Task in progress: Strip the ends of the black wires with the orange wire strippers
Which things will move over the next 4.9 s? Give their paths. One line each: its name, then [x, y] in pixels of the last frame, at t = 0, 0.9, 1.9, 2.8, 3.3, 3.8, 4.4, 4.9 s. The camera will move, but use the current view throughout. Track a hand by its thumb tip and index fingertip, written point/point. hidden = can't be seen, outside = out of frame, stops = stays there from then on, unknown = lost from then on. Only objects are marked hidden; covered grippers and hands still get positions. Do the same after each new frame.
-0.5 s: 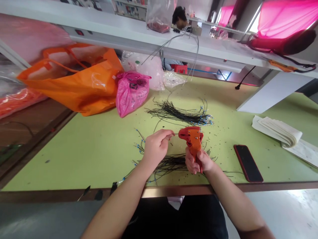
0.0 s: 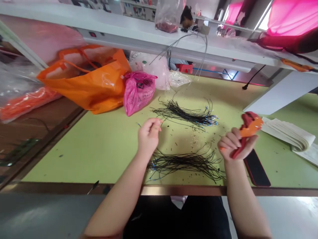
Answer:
orange wire stripper: [248, 130] [200, 137] [201, 138] [202, 138] [202, 139] [202, 139] [202, 139] [209, 137]
black wire with blue connector: [161, 123] [186, 137] [190, 139] [190, 140] stops
left hand: [158, 122]/[161, 124] [178, 141]/[184, 138] [183, 144]/[188, 141] stops
right hand: [258, 137]/[241, 140] [200, 146]/[190, 148] [201, 148]/[192, 152] [200, 149]/[191, 154] [200, 151]/[193, 156] [199, 152]/[193, 158] [200, 151]/[197, 157] [211, 151]/[200, 154]

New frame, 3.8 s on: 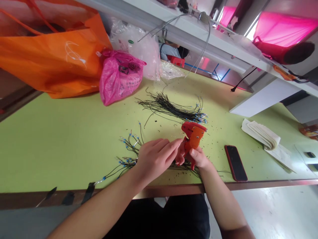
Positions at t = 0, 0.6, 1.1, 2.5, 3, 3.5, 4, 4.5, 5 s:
orange wire stripper: [193, 137] [193, 137] [201, 136] [194, 137] [193, 138] [194, 137] [192, 138] stops
black wire with blue connector: [183, 139] [183, 140] [183, 140] [182, 140] [179, 139] [179, 139] [177, 140] stops
left hand: [176, 144]/[181, 141] [175, 145]/[182, 141] [175, 145]/[181, 142] [175, 144]/[180, 141] [173, 142]/[177, 140] [174, 142]/[177, 142] [172, 141]/[175, 142] [174, 142]/[174, 146] [174, 143]/[171, 151]
right hand: [191, 151]/[183, 156] [191, 151]/[187, 156] [203, 150]/[190, 153] [193, 150]/[184, 155] [195, 151]/[182, 154] [194, 150]/[182, 153] [192, 151]/[181, 153] stops

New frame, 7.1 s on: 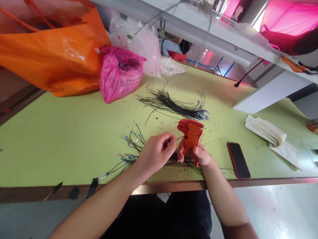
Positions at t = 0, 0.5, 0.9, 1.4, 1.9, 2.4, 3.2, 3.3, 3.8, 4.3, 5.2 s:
orange wire stripper: [191, 135] [187, 136] [189, 134] [189, 134] [188, 135] [187, 136] [186, 136] [186, 136] [186, 137] [187, 136] [228, 127]
black wire with blue connector: [177, 139] [178, 139] [181, 138] [181, 134] [180, 136] [177, 133] [178, 134] [178, 134] [176, 133] [176, 133] [188, 150]
left hand: [175, 141]/[170, 149] [173, 142]/[171, 150] [177, 139]/[176, 144] [176, 138]/[175, 142] [176, 139]/[176, 143] [173, 135]/[172, 140] [175, 136]/[173, 141] [174, 136]/[173, 141] [174, 134]/[172, 139] [175, 135]/[173, 140] [189, 157]/[185, 156]
right hand: [194, 149]/[182, 151] [190, 147]/[181, 152] [191, 143]/[180, 150] [193, 142]/[181, 151] [190, 144]/[179, 151] [190, 146]/[178, 151] [187, 147]/[178, 153] [187, 147]/[178, 153] [186, 148]/[180, 155] [186, 147]/[182, 154] [235, 134]/[215, 137]

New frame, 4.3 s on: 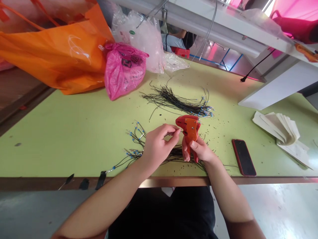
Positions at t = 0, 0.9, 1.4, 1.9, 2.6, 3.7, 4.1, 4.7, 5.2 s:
orange wire stripper: [191, 132] [233, 123] [226, 125] [228, 125] [238, 123] [207, 129] [218, 124] [207, 126] [198, 134]
black wire with blue connector: [180, 129] [192, 146] hidden hidden hidden hidden hidden hidden hidden
black wire with blue connector: hidden hidden hidden hidden hidden [156, 135] [183, 123] [142, 134] [138, 136]
left hand: [178, 131]/[176, 135] [192, 153]/[188, 152] [173, 159]/[176, 148] [187, 150]/[186, 142] [182, 97]/[181, 99] [190, 131]/[189, 127] [182, 123]/[181, 125] [177, 125]/[183, 127] [169, 121]/[178, 123]
right hand: [190, 143]/[185, 150] [242, 130]/[220, 133] [229, 134]/[208, 136] [232, 133]/[212, 133] [239, 128]/[221, 127] [197, 141]/[189, 131] [208, 132]/[200, 126] [204, 135]/[193, 132] [202, 144]/[188, 149]

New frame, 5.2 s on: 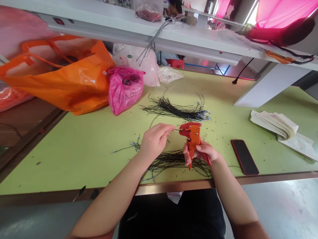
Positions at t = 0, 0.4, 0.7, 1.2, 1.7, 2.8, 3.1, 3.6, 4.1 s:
orange wire stripper: [193, 137] [193, 137] [193, 137] [191, 138] [192, 139] [195, 131] [192, 131] stops
left hand: [165, 129]/[174, 130] [166, 128]/[174, 130] [173, 131]/[178, 130] [162, 131]/[172, 131] [161, 131]/[172, 132] [175, 133]/[178, 132] [177, 134]/[179, 133] [177, 136]/[179, 136] [178, 137]/[180, 136]
right hand: [197, 147]/[185, 152] [197, 147]/[187, 154] [196, 148]/[188, 154] [192, 151]/[189, 156] [195, 154]/[191, 157] [190, 143]/[183, 142] [187, 143]/[182, 143] [187, 141]/[182, 144] [187, 141]/[183, 147]

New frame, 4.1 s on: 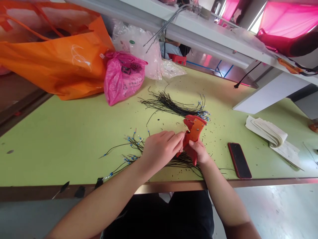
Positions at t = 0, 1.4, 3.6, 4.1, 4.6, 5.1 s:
orange wire stripper: [194, 131] [196, 134] [241, 130] [233, 127] [226, 127] [211, 129]
black wire with blue connector: hidden hidden hidden hidden [161, 79] [143, 136]
right hand: [189, 142]/[183, 147] [192, 145]/[188, 151] [243, 134]/[228, 132] [233, 132]/[220, 131] [223, 131]/[213, 130] [204, 135]/[197, 131]

